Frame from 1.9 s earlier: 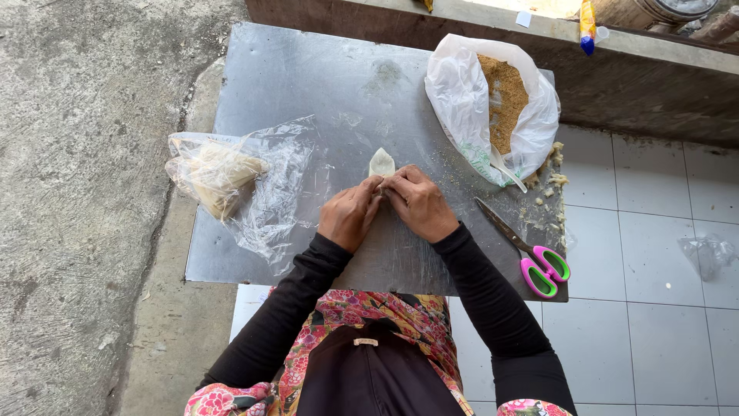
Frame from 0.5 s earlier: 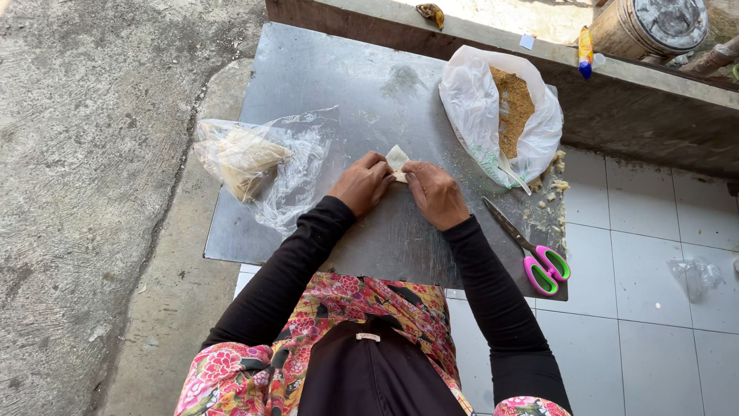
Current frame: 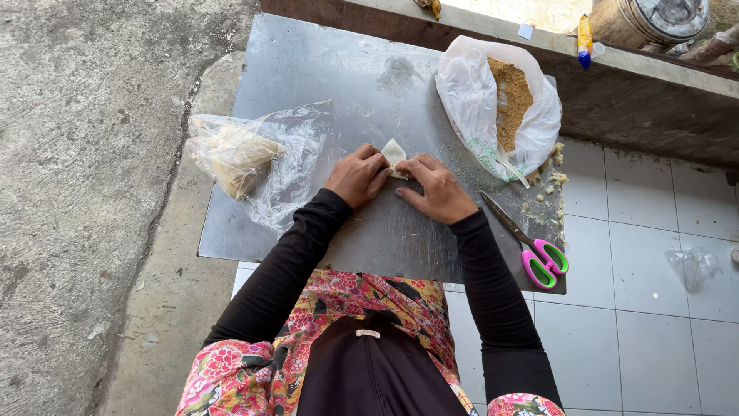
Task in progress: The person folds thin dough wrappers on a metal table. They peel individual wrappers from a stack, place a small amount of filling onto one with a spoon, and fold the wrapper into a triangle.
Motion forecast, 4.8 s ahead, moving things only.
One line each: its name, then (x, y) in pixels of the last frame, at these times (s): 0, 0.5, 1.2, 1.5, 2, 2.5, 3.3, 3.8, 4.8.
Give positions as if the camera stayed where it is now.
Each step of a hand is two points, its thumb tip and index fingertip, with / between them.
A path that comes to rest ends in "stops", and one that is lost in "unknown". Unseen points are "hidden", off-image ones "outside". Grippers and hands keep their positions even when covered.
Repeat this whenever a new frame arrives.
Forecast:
rolled dough wrapper: (394, 159) (392, 155) (395, 152) (395, 150) (394, 148) (392, 147) (392, 147) (392, 143) (387, 140)
left hand: (390, 170)/(384, 165) (388, 165)/(379, 164) (387, 172)/(387, 161) (386, 166)/(382, 161) (389, 165)/(384, 159) (385, 160)/(380, 154) (388, 158)/(382, 157) (386, 150)/(382, 146) (383, 142)/(380, 139)
right hand: (401, 189)/(400, 168) (400, 165)/(400, 157) (399, 171)/(398, 161) (403, 173)/(400, 160) (400, 164)/(400, 159) (398, 163)/(397, 155) (398, 162)/(398, 153) (398, 153)/(397, 147) (403, 154)/(393, 131)

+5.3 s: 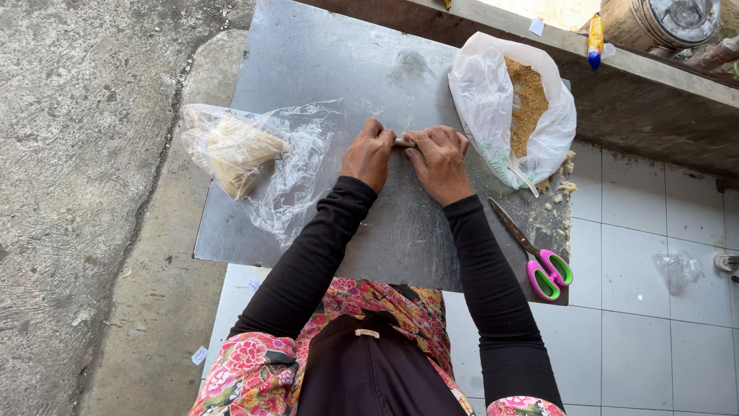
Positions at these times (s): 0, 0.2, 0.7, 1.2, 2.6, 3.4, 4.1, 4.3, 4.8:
clear plastic bag of wrappers: (257, 161) (257, 161) (257, 161) (257, 161) (257, 161) (257, 161) (257, 161) (257, 161) (280, 159)
left hand: (384, 145)/(389, 137) (397, 148)/(393, 140) (401, 147)/(393, 141) (404, 147)/(397, 147) (414, 152)/(409, 151) (378, 296)/(377, 292) (301, 220)/(293, 214) (261, 226)/(251, 212) (204, 116)/(206, 117)
right hand: (409, 151)/(407, 134) (409, 144)/(409, 136) (408, 152)/(411, 138) (410, 154)/(413, 148) (389, 284)/(381, 276) (385, 283)/(379, 281) (392, 246)/(392, 235) (376, 260)/(374, 248) (367, 234)/(361, 214)

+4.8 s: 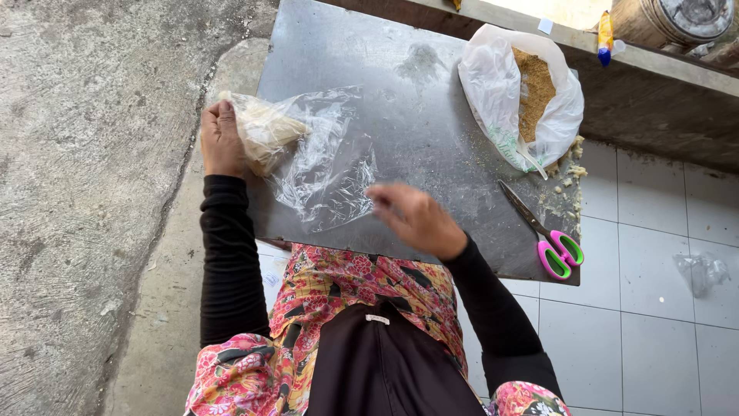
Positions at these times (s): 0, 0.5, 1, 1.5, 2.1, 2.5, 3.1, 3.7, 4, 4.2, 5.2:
clear plastic bag of wrappers: (296, 148) (312, 163) (341, 187) (345, 187) (341, 176) (341, 189) (335, 189) (342, 177) stops
left hand: (228, 106)/(229, 108) (245, 115)/(241, 128) (249, 115)/(246, 114) (267, 117)/(269, 130) (278, 122)/(274, 130) (282, 122)/(276, 132) (266, 115)/(275, 131) (260, 114)/(274, 130) stops
right hand: (377, 211)/(372, 192) (389, 140)/(392, 140) (451, 232)/(462, 226) (390, 241)/(415, 227) (368, 245)/(369, 240) (380, 276)/(366, 273) (334, 212)/(328, 195) (305, 185)/(314, 162) (305, 181)/(303, 159) (301, 170)/(300, 167) (304, 167)/(307, 159)

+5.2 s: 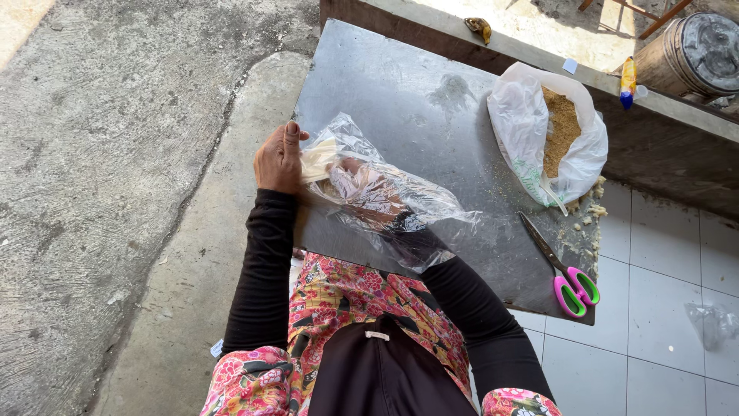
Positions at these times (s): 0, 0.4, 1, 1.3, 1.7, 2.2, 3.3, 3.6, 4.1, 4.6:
clear plastic bag of wrappers: (367, 188) (367, 184) (357, 197) (329, 213) (300, 203) stops
stack of triangular dough wrappers: (328, 173) (352, 172) (502, 212) (493, 178) (467, 134) (450, 137) (443, 141) (440, 143) (433, 150) (404, 96)
thin triangular dough wrapper: hidden hidden hidden hidden hidden hidden hidden hidden (461, 116) (490, 58)
left hand: (292, 122)/(303, 137) (299, 125)/(298, 140) (393, 176)/(378, 148) (395, 243)/(370, 242) (404, 191)/(399, 196) (443, 111)/(448, 123) (431, 155)/(440, 145) (432, 149)/(438, 146) (430, 142)/(430, 143) (388, 90)/(390, 91)
right hand: (330, 178)/(333, 170) (380, 188)/(375, 174) (530, 219)/(515, 211) (515, 188)/(506, 178) (483, 152)/(480, 140) (449, 167)/(442, 164) (445, 158)/(451, 146) (444, 158)/(450, 144) (450, 153)/(448, 148) (485, 96)/(486, 92)

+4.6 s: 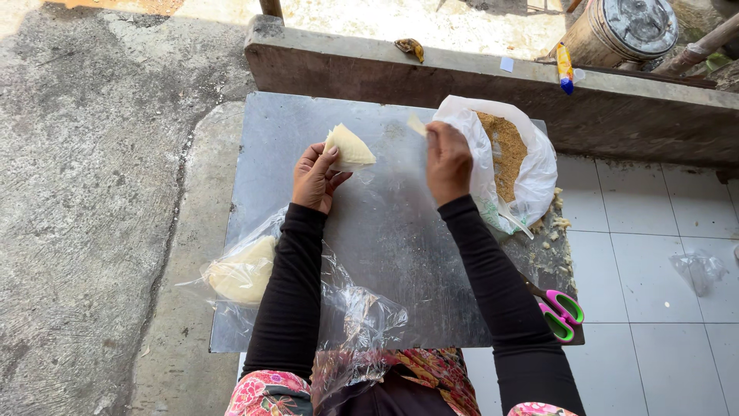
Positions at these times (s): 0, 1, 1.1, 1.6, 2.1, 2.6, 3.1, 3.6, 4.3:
stack of triangular dough wrappers: (349, 149) (354, 154) (355, 155) (360, 158) (361, 169) (359, 169) (347, 164) stops
thin triangular dough wrapper: (419, 127) (373, 145) (363, 133) stops
thin triangular dough wrapper: hidden hidden hidden hidden (374, 169) (397, 153) (384, 154) stops
left hand: (331, 148)/(333, 146) (338, 150)/(340, 149) (340, 150)/(343, 149) (360, 166)/(362, 157) (364, 168)/(361, 163) (357, 163)/(351, 160) (343, 157)/(337, 154) stops
right hand: (430, 135)/(429, 130) (390, 167)/(392, 148) (390, 160)/(397, 141) (371, 176)/(378, 159) (380, 170)/(378, 165) (406, 156)/(406, 152) (397, 160)/(395, 151) (392, 170)/(387, 160) (392, 174)/(386, 164)

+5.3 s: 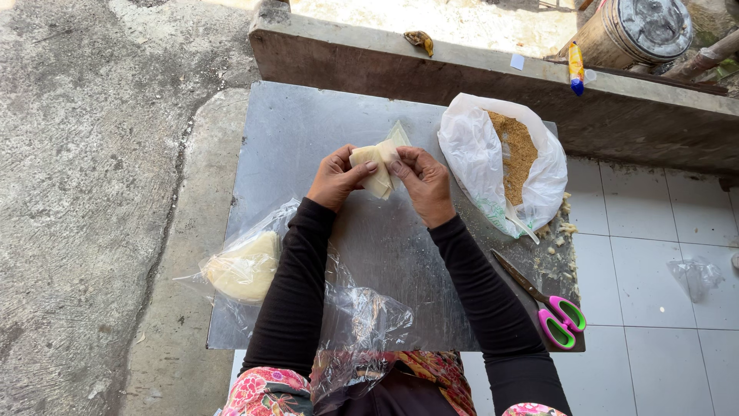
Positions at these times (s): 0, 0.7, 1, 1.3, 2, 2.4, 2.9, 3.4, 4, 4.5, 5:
stack of triangular dough wrappers: (369, 169) (350, 152) (351, 153) (351, 153) (352, 154) (365, 157) (369, 164) (348, 152) stops
left hand: (372, 163)/(369, 160) (346, 144)/(341, 142) (347, 145)/(342, 143) (347, 145)/(343, 144) (348, 145)/(344, 145) (365, 155)/(363, 150) (369, 158)/(371, 154) (344, 141)/(345, 138) stops
right hand: (394, 165)/(395, 151) (403, 160)/(404, 154) (392, 168)/(390, 164) (391, 169)/(391, 165) (391, 181)/(393, 167) (370, 176)/(382, 151) (402, 162)/(399, 154) (415, 161)/(416, 154) (396, 181)/(391, 169) (394, 184)/(390, 172) (381, 193)/(389, 179)

